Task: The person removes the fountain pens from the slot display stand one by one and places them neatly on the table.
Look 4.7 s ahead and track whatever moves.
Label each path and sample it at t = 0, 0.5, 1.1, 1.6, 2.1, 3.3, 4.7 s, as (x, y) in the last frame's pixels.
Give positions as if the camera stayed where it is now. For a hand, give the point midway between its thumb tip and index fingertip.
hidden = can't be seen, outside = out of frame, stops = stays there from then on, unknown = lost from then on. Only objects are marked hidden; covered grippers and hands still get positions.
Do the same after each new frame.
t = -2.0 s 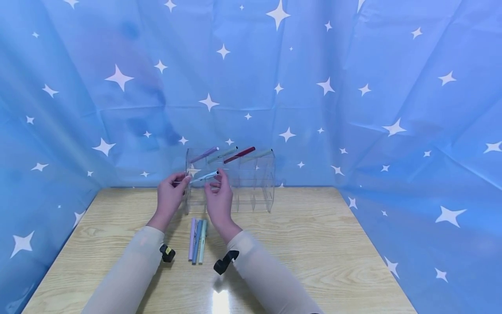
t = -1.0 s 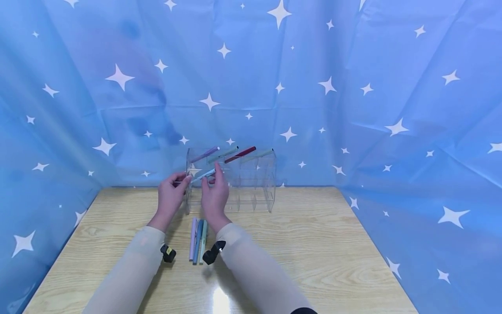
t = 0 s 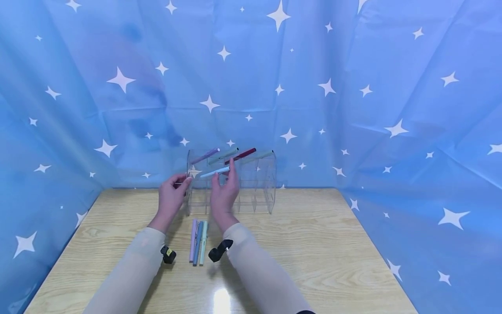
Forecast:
light blue fountain pen: (214, 173) (222, 173) (227, 177) (231, 182) (231, 189) (222, 221) (210, 239)
right hand: (229, 165) (237, 166) (243, 168) (246, 172) (243, 178) (229, 207) (216, 226)

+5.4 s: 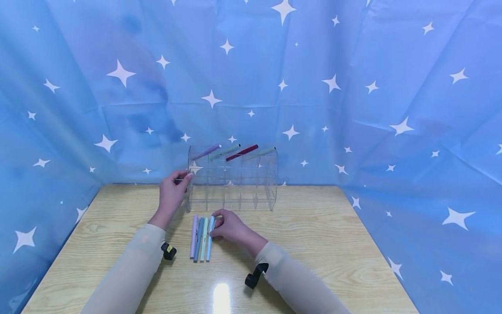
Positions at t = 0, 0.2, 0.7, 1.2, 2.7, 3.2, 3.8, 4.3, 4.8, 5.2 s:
right hand: (217, 226) (217, 227) (217, 226) (218, 226) (227, 214) (266, 174) (278, 152) (268, 151) (266, 152) (273, 149)

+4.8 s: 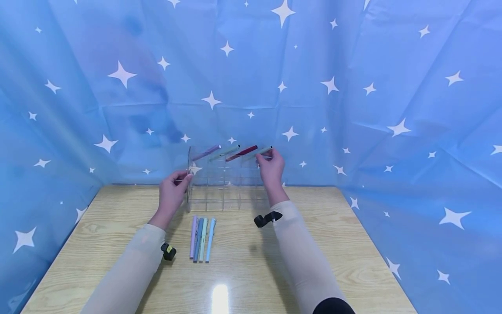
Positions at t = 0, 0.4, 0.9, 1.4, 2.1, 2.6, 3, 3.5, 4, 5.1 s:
gray-teal fountain pen: (257, 154) (265, 151) (279, 146) (275, 157) (269, 168) (258, 183) (251, 196) (242, 208) (233, 221) (218, 234)
right hand: (265, 152) (272, 149) (286, 141) (283, 149) (281, 155) (267, 171) (258, 182) (249, 194) (237, 207) (223, 220)

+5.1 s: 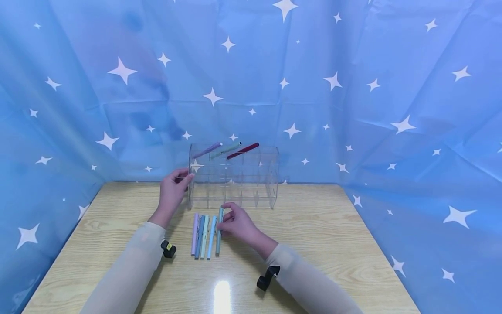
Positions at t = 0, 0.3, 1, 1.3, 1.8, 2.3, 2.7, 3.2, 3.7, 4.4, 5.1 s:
gray-teal fountain pen: (220, 231) (215, 243) (214, 248) (214, 246) (215, 238) stops
dark red fountain pen: (243, 151) (243, 151) (243, 151) (243, 151) (243, 151) (243, 151) (243, 151) (243, 151) (243, 151) (242, 150) (254, 140)
right hand: (225, 217) (224, 221) (221, 228) (221, 228) (222, 221) (223, 220) (227, 211) (256, 164) (259, 146) (248, 149) (260, 138)

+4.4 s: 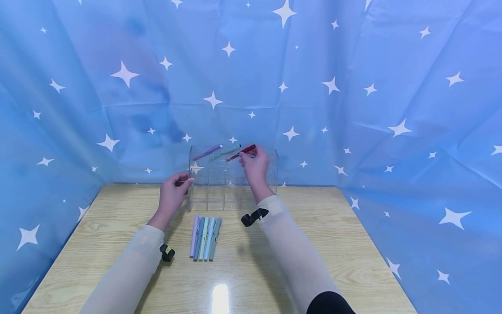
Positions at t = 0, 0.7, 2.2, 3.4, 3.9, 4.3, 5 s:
dark red fountain pen: (242, 153) (253, 142) (248, 176) (233, 212) (226, 229) (224, 235) (222, 238)
right hand: (248, 151) (260, 141) (258, 161) (241, 199) (233, 215) (229, 222) (227, 225)

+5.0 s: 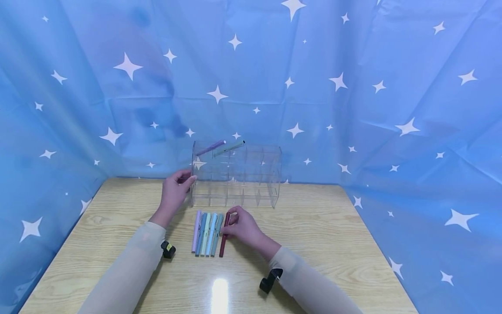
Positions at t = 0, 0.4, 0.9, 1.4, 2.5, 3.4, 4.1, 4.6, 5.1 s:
green fountain pen with black tip: (229, 149) (229, 149) (229, 149) (229, 149) (229, 149) (229, 149) (228, 147) (239, 140) (251, 138)
right hand: (230, 222) (229, 224) (229, 224) (231, 221) (250, 165) (239, 145) (237, 142) (248, 135) (266, 130)

